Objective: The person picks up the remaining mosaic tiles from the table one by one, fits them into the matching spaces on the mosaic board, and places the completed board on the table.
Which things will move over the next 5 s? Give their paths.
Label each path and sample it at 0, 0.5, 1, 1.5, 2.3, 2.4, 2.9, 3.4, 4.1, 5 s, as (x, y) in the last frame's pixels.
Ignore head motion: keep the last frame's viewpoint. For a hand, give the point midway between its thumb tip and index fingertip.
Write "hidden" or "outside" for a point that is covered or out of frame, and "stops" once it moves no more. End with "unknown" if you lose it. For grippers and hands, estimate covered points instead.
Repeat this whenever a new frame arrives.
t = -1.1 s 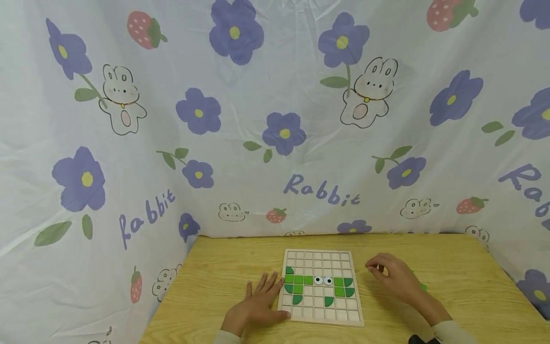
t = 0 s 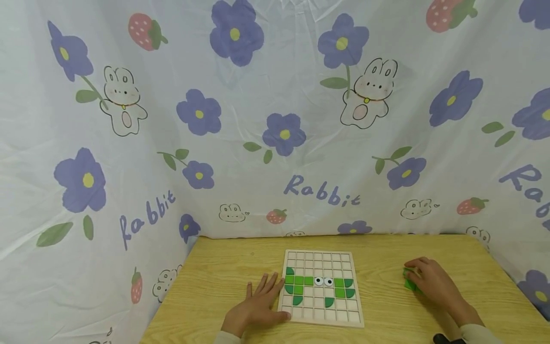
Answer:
green square mosaic tile: (407, 272) (407, 273) (408, 271) (409, 269) (399, 262) (396, 261) (384, 257) (372, 257) (354, 260) (328, 273)
right hand: (393, 269) (394, 271) (393, 268) (395, 266) (383, 261) (381, 260) (369, 256) (357, 258) (340, 261) (315, 273)

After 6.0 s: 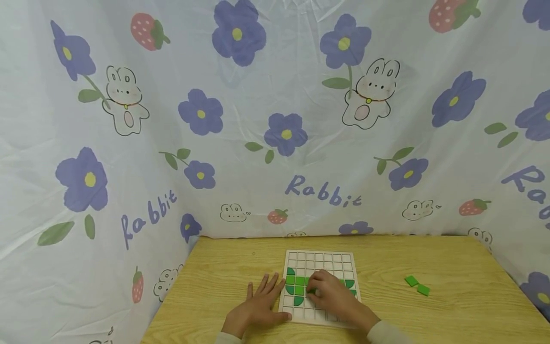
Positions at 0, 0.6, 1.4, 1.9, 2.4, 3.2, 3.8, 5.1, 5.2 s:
right hand: (298, 292) (298, 293) (298, 292) (308, 285) (326, 281) (366, 269) (386, 267) (397, 279) (397, 279)

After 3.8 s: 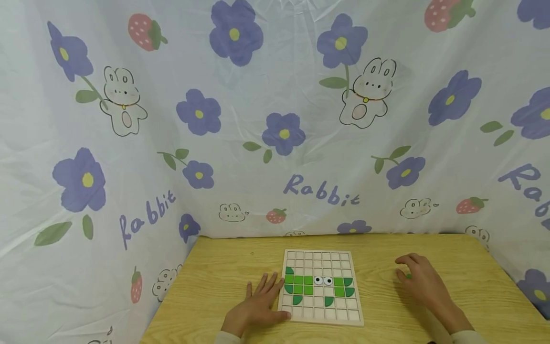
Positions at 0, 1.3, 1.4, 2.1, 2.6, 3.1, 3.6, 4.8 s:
green square mosaic tile: (409, 277) (412, 279) (412, 279) (405, 276) (394, 276) (377, 277) (359, 276) (326, 286)
right hand: (384, 266) (395, 277) (395, 278) (389, 275) (378, 276) (363, 278) (347, 276) (315, 287)

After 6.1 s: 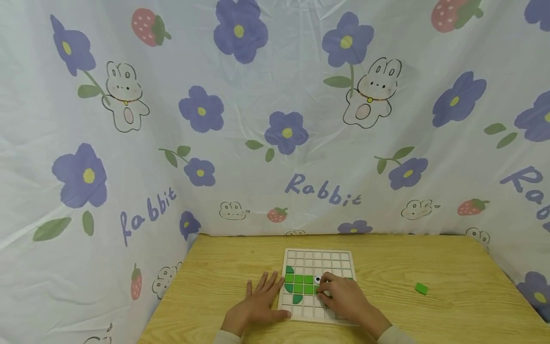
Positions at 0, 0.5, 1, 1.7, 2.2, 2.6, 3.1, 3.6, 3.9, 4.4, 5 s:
green square mosaic tile: (421, 288) (421, 288) (421, 288) (421, 288) (421, 288) (421, 287) (422, 287) (420, 286) (415, 285) (404, 283) (389, 274)
right hand: (308, 292) (310, 290) (331, 283) (377, 277) (396, 279) (405, 284) (407, 286) (404, 285) (399, 284) (389, 283) (376, 276)

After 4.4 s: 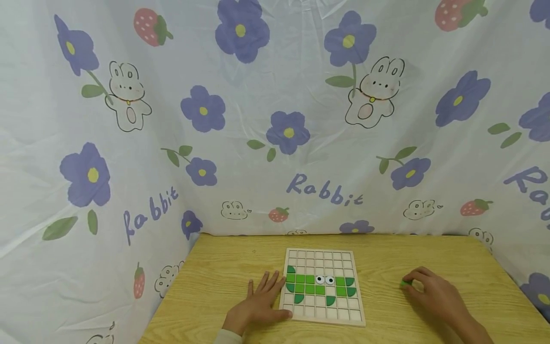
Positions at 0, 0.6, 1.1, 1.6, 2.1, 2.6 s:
green square mosaic tile: (406, 284) (390, 275) (376, 273) (363, 274) (350, 277) (337, 285)
right hand: (391, 284) (378, 276) (363, 273) (351, 275) (338, 277) (326, 285)

